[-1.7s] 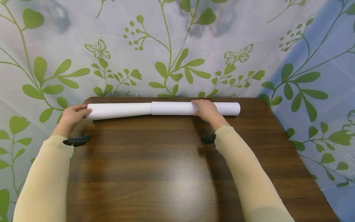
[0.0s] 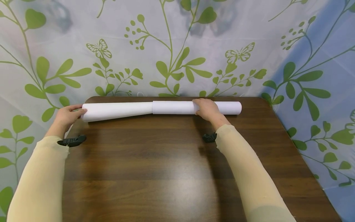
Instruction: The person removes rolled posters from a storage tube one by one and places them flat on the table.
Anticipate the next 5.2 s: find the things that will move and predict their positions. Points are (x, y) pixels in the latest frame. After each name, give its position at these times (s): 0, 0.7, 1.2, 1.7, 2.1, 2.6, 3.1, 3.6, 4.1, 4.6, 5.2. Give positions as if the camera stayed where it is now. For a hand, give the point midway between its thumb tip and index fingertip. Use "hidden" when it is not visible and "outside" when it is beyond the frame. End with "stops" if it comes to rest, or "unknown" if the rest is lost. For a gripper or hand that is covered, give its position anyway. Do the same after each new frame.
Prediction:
poster with two team photos and white back: (117, 110) (115, 111) (113, 112) (112, 112) (111, 112) (111, 112) (111, 112) (110, 110) (110, 105) (103, 98) (101, 93)
left hand: (85, 107) (81, 107) (78, 108) (76, 108) (75, 109) (75, 109) (74, 108) (73, 105) (73, 95) (66, 83) (61, 74)

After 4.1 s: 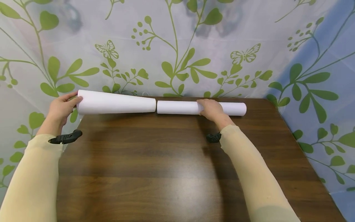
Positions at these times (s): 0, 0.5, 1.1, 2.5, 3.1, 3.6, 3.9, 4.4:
poster with two team photos and white back: (116, 104) (110, 97) (108, 92) (111, 75) (127, 80) (153, 98) (165, 107) (168, 104)
left hand: (81, 94) (75, 83) (72, 73) (106, 70) (139, 87) (162, 116) (168, 131) (166, 130)
right hand: (201, 107) (201, 106) (200, 105) (197, 101) (185, 89) (185, 83) (186, 92) (193, 97)

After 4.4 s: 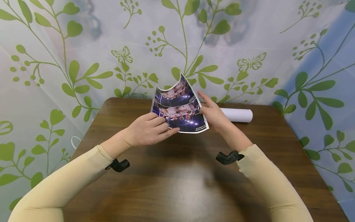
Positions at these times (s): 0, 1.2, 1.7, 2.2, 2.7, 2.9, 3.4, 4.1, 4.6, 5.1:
poster with two team photos and white back: (179, 106) (176, 134) (173, 124) (178, 104) (181, 101) (181, 102) (181, 107) (177, 112) stops
left hand: (176, 130) (170, 112) (161, 110) (158, 102) (162, 105) (163, 107) (159, 101) (157, 108) (154, 111) (154, 110)
right hand: (201, 101) (191, 118) (196, 110) (207, 98) (206, 100) (207, 102) (207, 104) (203, 108) stops

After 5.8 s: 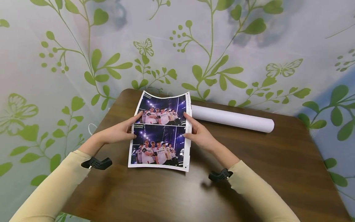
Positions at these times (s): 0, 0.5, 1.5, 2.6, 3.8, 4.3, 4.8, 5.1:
poster with two team photos and white back: (161, 126) (135, 130) (127, 131) (121, 142) (122, 143) (118, 143) (122, 143) (122, 143)
left hand: (142, 123) (122, 125) (117, 124) (111, 140) (112, 139) (112, 134) (118, 117) (132, 99)
right hand: (186, 124) (161, 127) (152, 130) (145, 149) (145, 148) (141, 143) (145, 134) (170, 120)

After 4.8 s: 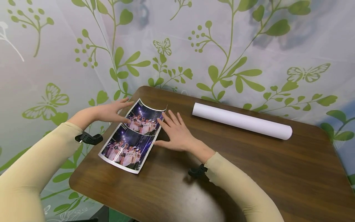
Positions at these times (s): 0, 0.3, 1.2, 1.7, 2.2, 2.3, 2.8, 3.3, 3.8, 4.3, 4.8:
left hand: (135, 112) (149, 96) (194, 91) (197, 101) (198, 105) (198, 106) stops
right hand: (159, 130) (184, 118) (251, 118) unknown

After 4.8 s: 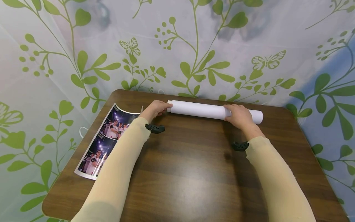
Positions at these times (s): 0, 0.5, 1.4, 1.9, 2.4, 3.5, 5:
rolled white poster: (170, 106) (169, 106) (168, 106) (166, 106) (164, 106) (164, 105) (159, 105)
left hand: (173, 106) (171, 106) (168, 105) (164, 106) (161, 105) (159, 104) (149, 103)

